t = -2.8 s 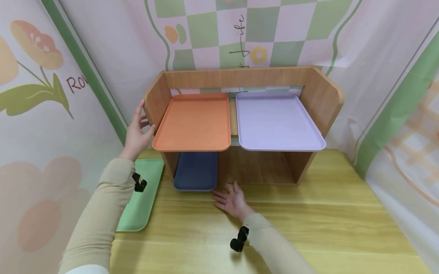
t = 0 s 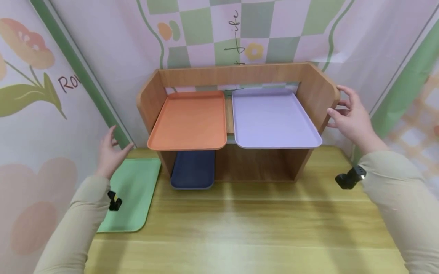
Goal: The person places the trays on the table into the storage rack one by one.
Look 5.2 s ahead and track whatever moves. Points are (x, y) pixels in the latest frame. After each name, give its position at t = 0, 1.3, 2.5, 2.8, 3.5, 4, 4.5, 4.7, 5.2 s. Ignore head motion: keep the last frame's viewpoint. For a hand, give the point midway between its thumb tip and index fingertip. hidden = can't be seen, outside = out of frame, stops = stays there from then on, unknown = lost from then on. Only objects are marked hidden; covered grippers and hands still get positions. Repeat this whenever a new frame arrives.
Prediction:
green tray: (131, 194) (131, 194) (139, 194) (139, 195) (137, 193) stops
left hand: (132, 134) (128, 205) (140, 207) (129, 208) (122, 201) (115, 195) unknown

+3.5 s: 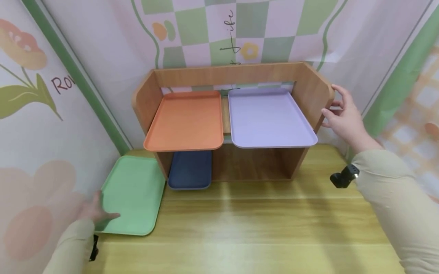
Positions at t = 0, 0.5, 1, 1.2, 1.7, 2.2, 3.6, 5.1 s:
green tray: (133, 194) (131, 191) (133, 191) (135, 191) (135, 192) (130, 201) (211, 207) (259, 184)
left hand: (119, 203) (111, 196) unknown

